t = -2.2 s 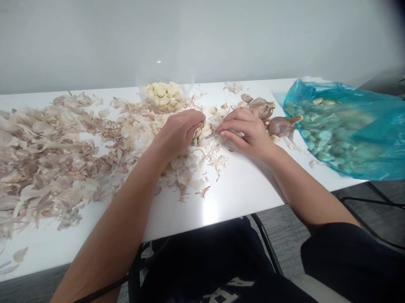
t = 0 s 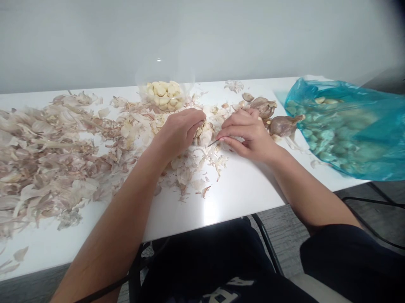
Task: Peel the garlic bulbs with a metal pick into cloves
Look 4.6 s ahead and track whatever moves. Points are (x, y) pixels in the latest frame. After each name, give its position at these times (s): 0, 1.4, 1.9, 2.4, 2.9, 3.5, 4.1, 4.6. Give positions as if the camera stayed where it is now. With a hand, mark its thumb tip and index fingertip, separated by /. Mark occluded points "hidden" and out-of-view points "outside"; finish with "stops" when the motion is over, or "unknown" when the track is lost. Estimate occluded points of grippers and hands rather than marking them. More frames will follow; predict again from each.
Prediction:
partly peeled white garlic bulb: (203, 134) (202, 130) (194, 124) (198, 125) (198, 126) (196, 124) (198, 125) (200, 126)
thin metal pick: (213, 142) (215, 145) (219, 136) (211, 132) (210, 134) (208, 138) (209, 128) (208, 131)
left hand: (201, 123)/(202, 127) (193, 118)/(196, 123) (187, 112)/(181, 116) (189, 112)/(185, 116) (190, 113)/(185, 116) (189, 110)/(183, 115) (189, 112)/(184, 116) (190, 115)/(189, 119)
right hand: (219, 139)/(216, 141) (220, 142)/(219, 143) (225, 132)/(225, 135) (218, 132)/(217, 132) (217, 132)/(216, 135) (214, 135)/(214, 137) (217, 130)/(215, 126) (218, 131)/(215, 130)

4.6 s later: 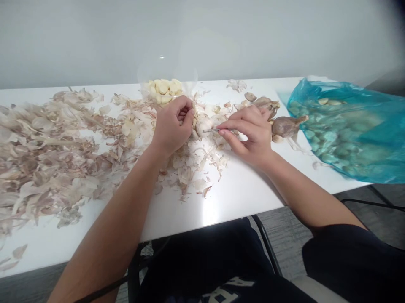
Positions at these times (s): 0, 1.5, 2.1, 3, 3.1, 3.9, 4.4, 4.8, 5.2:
thin metal pick: (211, 130) (217, 130) (214, 133) (215, 146) (215, 146) (211, 133) (213, 143) (211, 134) (208, 133)
left hand: (192, 114)/(191, 117) (196, 116)/(197, 124) (196, 117)/(196, 125) (194, 113)/(194, 119) (193, 111)/(192, 117) (188, 113)/(188, 116) (187, 113)/(186, 115) stops
right hand: (220, 130)/(217, 129) (222, 132)/(221, 131) (221, 135)/(219, 133) (220, 144)/(218, 145) (221, 142)/(219, 143) (219, 136)/(215, 133) (219, 142)/(217, 141) (220, 136)/(216, 133) (218, 136)/(214, 133)

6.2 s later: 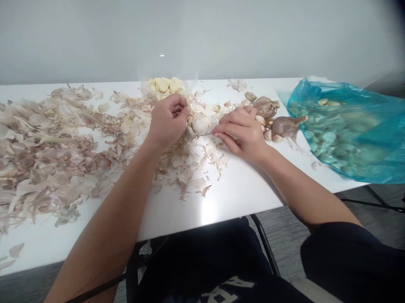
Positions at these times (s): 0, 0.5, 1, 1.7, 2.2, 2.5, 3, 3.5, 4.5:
thin metal pick: (209, 134) (217, 129) (212, 131) (210, 132) (214, 132) stops
left hand: (185, 112)/(183, 113) (191, 115)/(190, 116) (196, 116)/(196, 124) stops
right hand: (214, 136)/(210, 135) (225, 130)/(224, 128) (220, 133)/(217, 130) stops

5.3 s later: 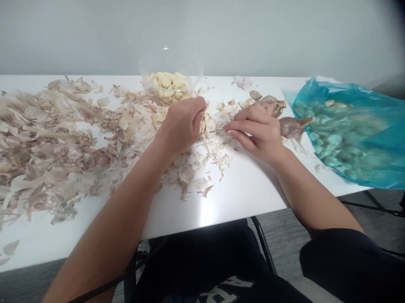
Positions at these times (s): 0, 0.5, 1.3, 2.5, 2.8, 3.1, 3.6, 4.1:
left hand: (202, 112)/(200, 121) (199, 113)/(200, 122) (206, 118)/(204, 119) (210, 121)/(202, 121) (201, 121)/(199, 122) (196, 130)/(200, 128) (198, 127)/(201, 121) (200, 131)/(201, 124)

